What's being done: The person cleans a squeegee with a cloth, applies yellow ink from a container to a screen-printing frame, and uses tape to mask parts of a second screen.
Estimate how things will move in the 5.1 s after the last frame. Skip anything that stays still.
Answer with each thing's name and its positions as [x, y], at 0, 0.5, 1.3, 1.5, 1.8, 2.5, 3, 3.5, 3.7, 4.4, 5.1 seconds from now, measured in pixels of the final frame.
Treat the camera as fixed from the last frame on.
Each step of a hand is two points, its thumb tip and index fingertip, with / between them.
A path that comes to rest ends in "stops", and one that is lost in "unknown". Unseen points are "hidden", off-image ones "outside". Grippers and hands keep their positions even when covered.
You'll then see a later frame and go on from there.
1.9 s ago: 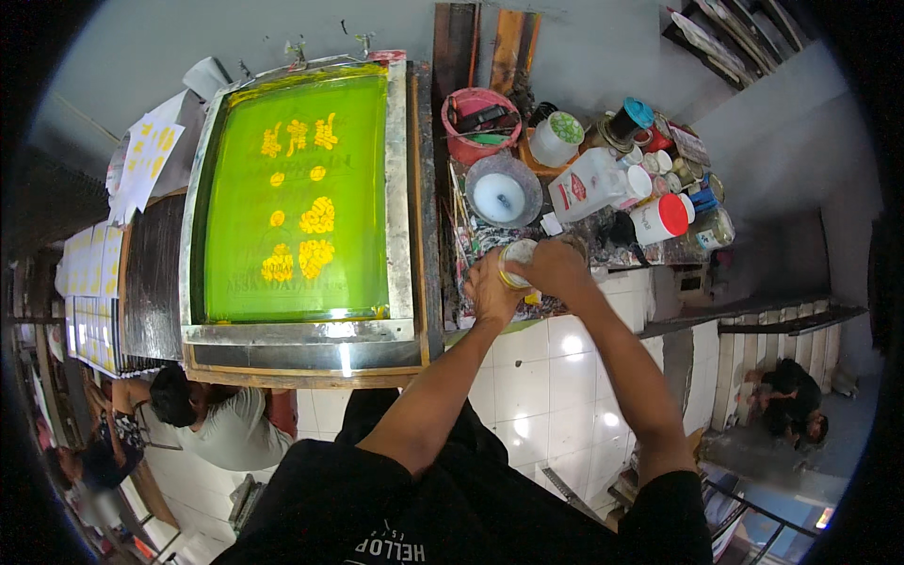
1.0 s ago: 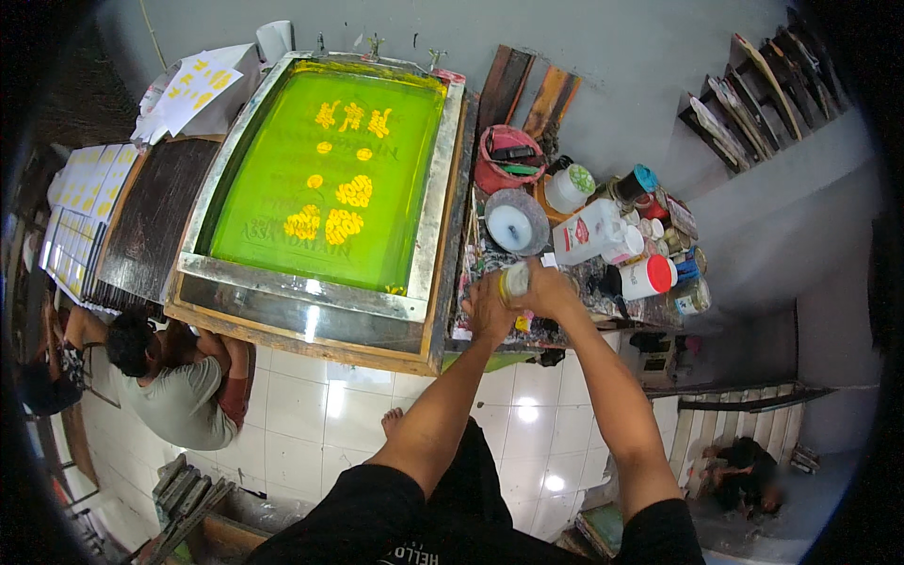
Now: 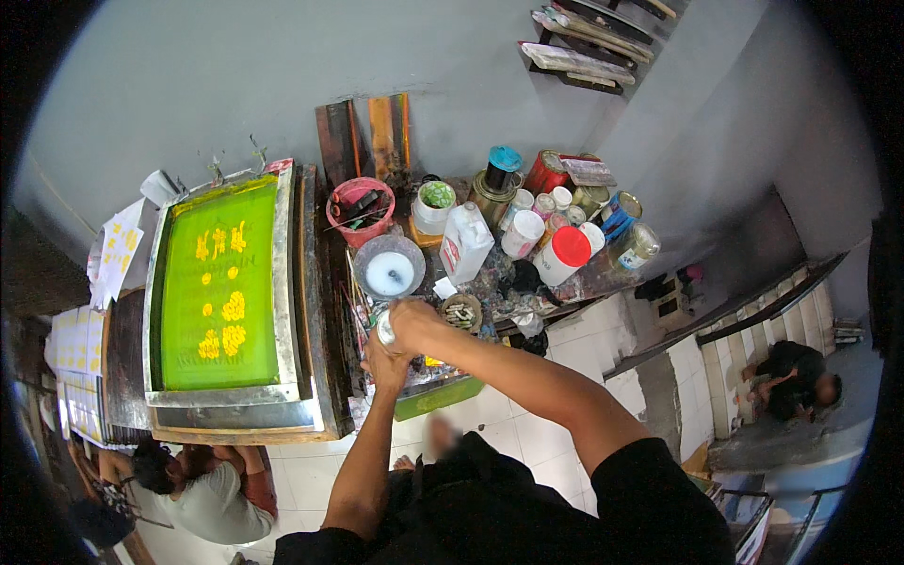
small yellow ink jar with white lid: [386, 328] [372, 326] [614, 228] [596, 224] stops
left hand: [415, 346]/[379, 326] [402, 353]/[371, 324] [371, 454]/[354, 436] [339, 482]/[324, 473] [325, 498]/[319, 495] [235, 441]/[251, 446] [178, 195]/[181, 177] [188, 193]/[191, 184] [192, 189]/[189, 192] [181, 161]/[179, 187] [232, 170]/[233, 173]
right hand: [388, 350]/[399, 314] [381, 348]/[390, 305] [608, 233]/[633, 222] [594, 219]/[611, 222] [610, 210]/[616, 218] [411, 341]/[404, 320] [302, 371]/[318, 342] [306, 379]/[331, 359] [308, 380]/[332, 360] [309, 377]/[327, 357] [306, 377]/[323, 357]

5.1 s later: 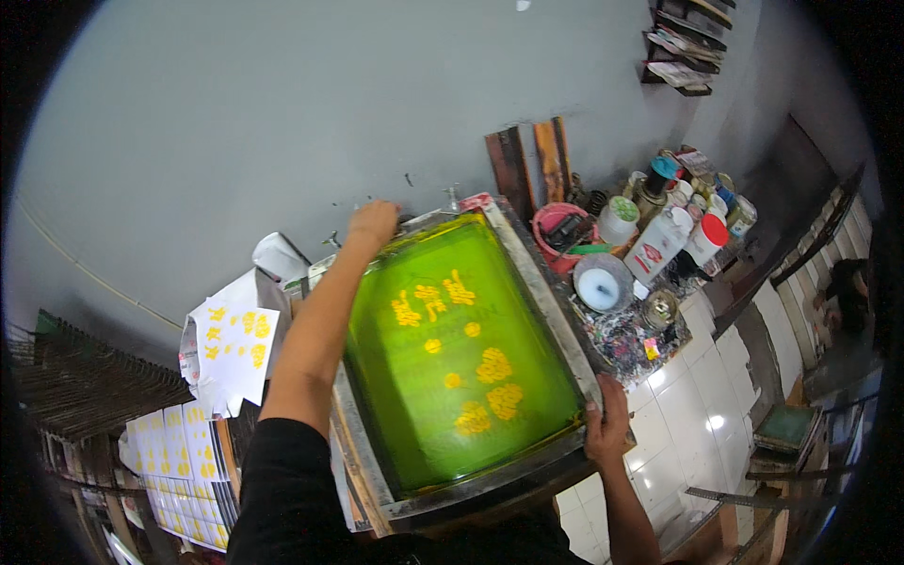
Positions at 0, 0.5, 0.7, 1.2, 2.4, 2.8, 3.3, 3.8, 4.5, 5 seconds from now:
small dark hammer: [564, 229] [564, 229] [564, 229] [564, 229] [564, 229] [564, 229] [564, 229] [567, 229] [503, 315] [446, 224]
left hand: [398, 212]/[393, 216] [377, 198]/[378, 214] [379, 184]/[370, 206] [392, 176]/[380, 214] [454, 189]/[439, 198] [436, 168]/[421, 188] [454, 160]/[434, 187] [559, 262]/[548, 255] [441, 344]/[440, 335] [290, 505]/[300, 499]
right hand: [594, 404]/[603, 380] [584, 407]/[597, 381] [585, 408]/[598, 380] [590, 405]/[600, 379] [579, 411]/[593, 382] [579, 410]/[592, 382] [581, 409]/[593, 381] [578, 409]/[593, 380] [521, 345]/[509, 353] [438, 242]/[433, 236]

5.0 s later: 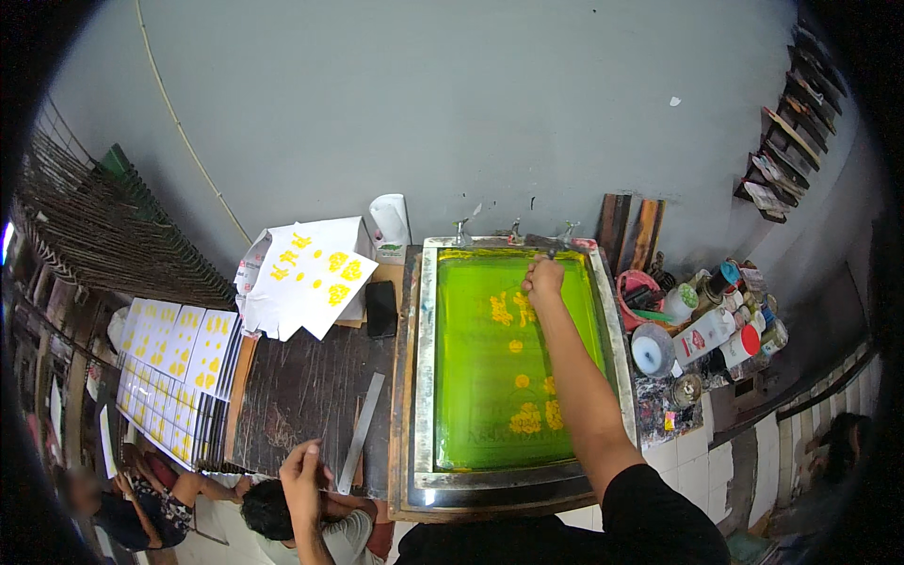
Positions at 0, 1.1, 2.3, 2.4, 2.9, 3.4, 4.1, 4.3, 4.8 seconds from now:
green printing screen with yellow figures and metal frame: [517, 356] [517, 356] [517, 356] [517, 356] [517, 356] [517, 356] [526, 358] [529, 358] [606, 297]
small dark hammer: [547, 251] [518, 264] [588, 260] [617, 248] [654, 276] [623, 281] [646, 302] [646, 302] hidden
left hand: [316, 445]/[324, 443] [300, 462]/[308, 461] [373, 438]/[379, 436] [362, 447]/[367, 445] [369, 468]/[372, 468] [361, 501]/[364, 499] [409, 437]/[405, 432] [404, 417]/[415, 420] [479, 420]/[475, 382]
right hand: [538, 263]/[534, 257] [515, 255]/[507, 263] [580, 261]/[578, 260] [604, 258]/[605, 250] [670, 257]/[664, 261] [634, 252]/[629, 252] [624, 392]/[627, 402] [613, 399]/[624, 400] [643, 391]/[626, 395]

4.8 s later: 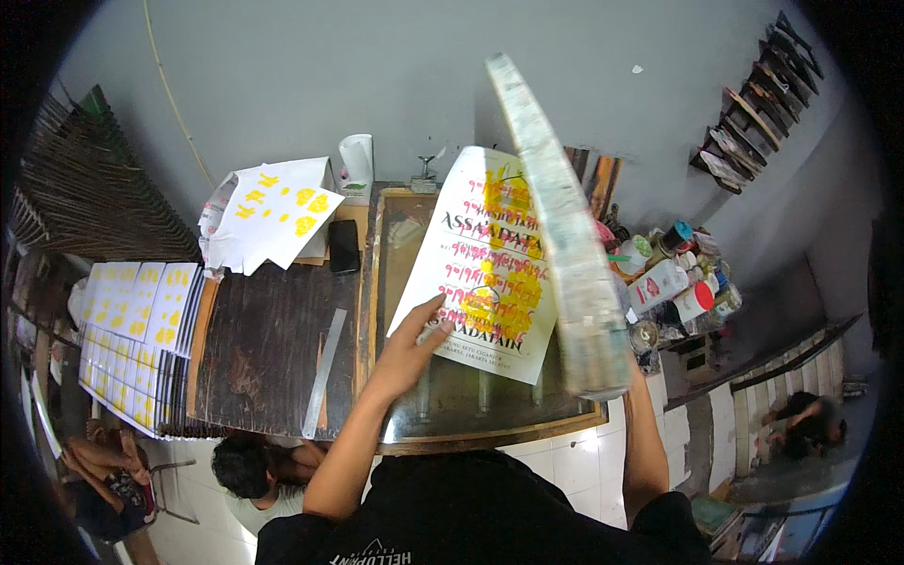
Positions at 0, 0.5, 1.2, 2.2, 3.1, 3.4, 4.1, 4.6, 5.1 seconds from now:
green printing screen with yellow figures and metal frame: [565, 233] [749, 316] [600, 535] [582, 558] [587, 564] stops
white sheet with yellow, pink and black test prints: [484, 266] [488, 291] [488, 291] [488, 291] [488, 291] [488, 291] [488, 291] [494, 382] [550, 362]
white sheet with rows of black logos: hidden hidden hidden hidden hidden hidden hidden [487, 262] [458, 320]
left hand: [451, 330]/[444, 297] [395, 348]/[365, 312] [483, 418]/[483, 375] [429, 423]/[450, 367] [451, 448]/[463, 390] [452, 447]/[467, 390] [421, 377]/[388, 339] [404, 467]/[398, 456] [452, 390]/[442, 353]
right hand: [604, 323]/[587, 330] [665, 405]/[627, 407] outside outside outside outside [564, 468]/[571, 452] [527, 463]/[524, 449] [615, 436]/[607, 413]

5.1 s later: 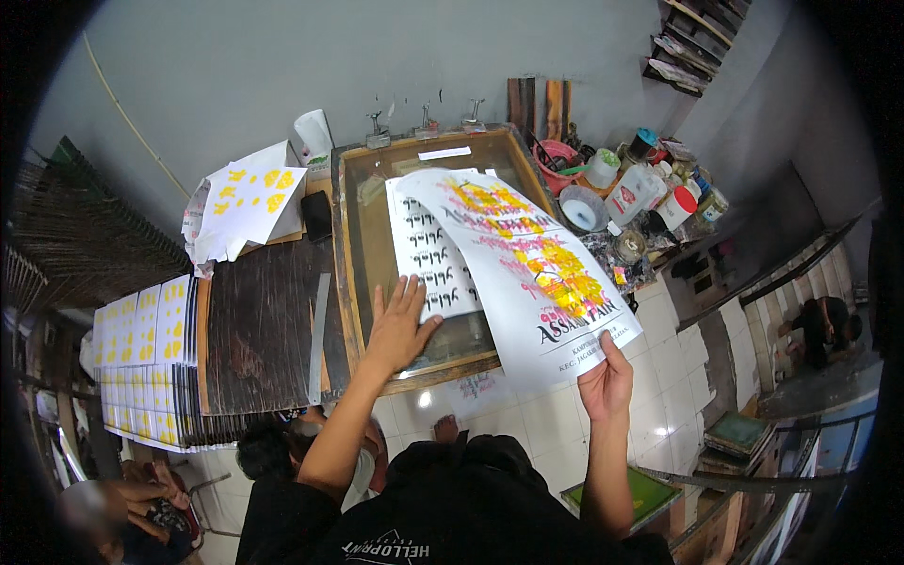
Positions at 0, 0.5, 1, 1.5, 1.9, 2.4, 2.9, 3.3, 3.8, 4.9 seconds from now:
white sheet with yellow, pink and black test prints: [530, 275] [563, 257] [553, 280] [483, 305] [469, 298] [489, 360] [495, 369] [487, 373] [494, 386] [600, 385]
white sheet with rows of black logos: [431, 251] [446, 308] [436, 302] [276, 242] [394, 138] [459, 265] [463, 280] [462, 283] [476, 297] [557, 428]
left hand: [437, 320]/[422, 287] [437, 402]/[437, 372] [392, 381]/[395, 362] [195, 184]/[188, 172] [341, 110]/[343, 82] [435, 337]/[452, 315] [436, 373]/[448, 353] [484, 322]/[480, 282] [465, 301]/[450, 260] [448, 327]/[424, 288]
right hand: [610, 338]/[598, 317] [627, 341]/[619, 317] [616, 354]/[607, 333] [537, 376]/[525, 368] [499, 384]/[488, 378] [496, 382]/[484, 378] [494, 381]/[482, 377] [495, 382]/[481, 385] [518, 377]/[509, 371] [585, 484]/[588, 471]

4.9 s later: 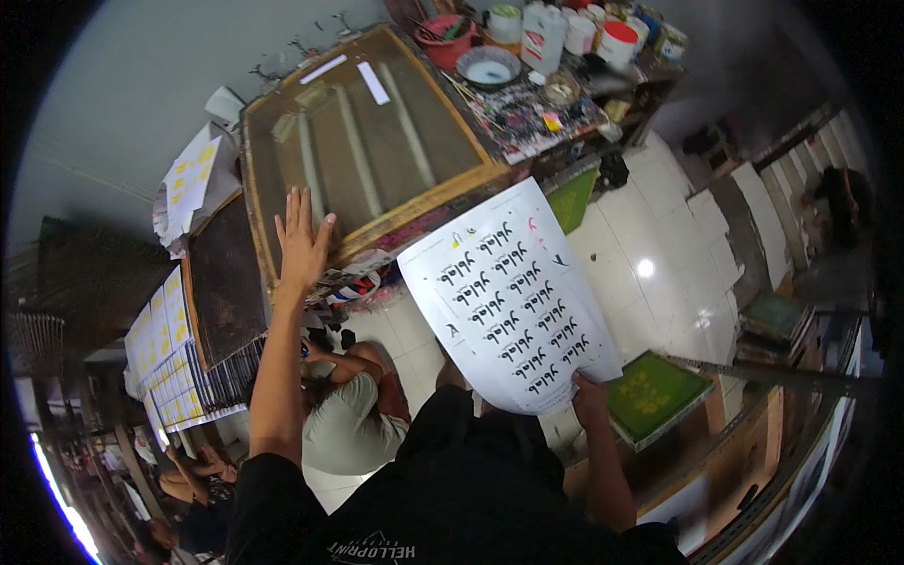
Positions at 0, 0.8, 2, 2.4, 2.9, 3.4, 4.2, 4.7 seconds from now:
white sheet with yellow, pink and black test prints: [548, 247] [471, 286] [461, 328] [452, 251] [462, 290] [519, 354] [493, 325] [493, 320]
white sheet with rows of black logos: [511, 308] [455, 258] [434, 304] [437, 263] [437, 295] [486, 367] [461, 348] [464, 338]
white sheet with faded pink and green print: [474, 283] [474, 283] [474, 283] [474, 283] [474, 283] [474, 283] [435, 277] [469, 292]
left hand: [331, 217]/[306, 189] [368, 215]/[350, 186] [360, 219]/[336, 189] [352, 221]/[327, 189] [323, 241]/[299, 196] [446, 277]/[446, 262] [438, 289]/[442, 286] [440, 314]/[439, 304]
right hand: [570, 376]/[574, 359] [476, 282]/[474, 279] [461, 327]/[457, 327] [453, 270]/[447, 270] [481, 335]/[477, 333] [541, 395]/[540, 389] [517, 359]/[513, 353] [511, 349]/[505, 344]

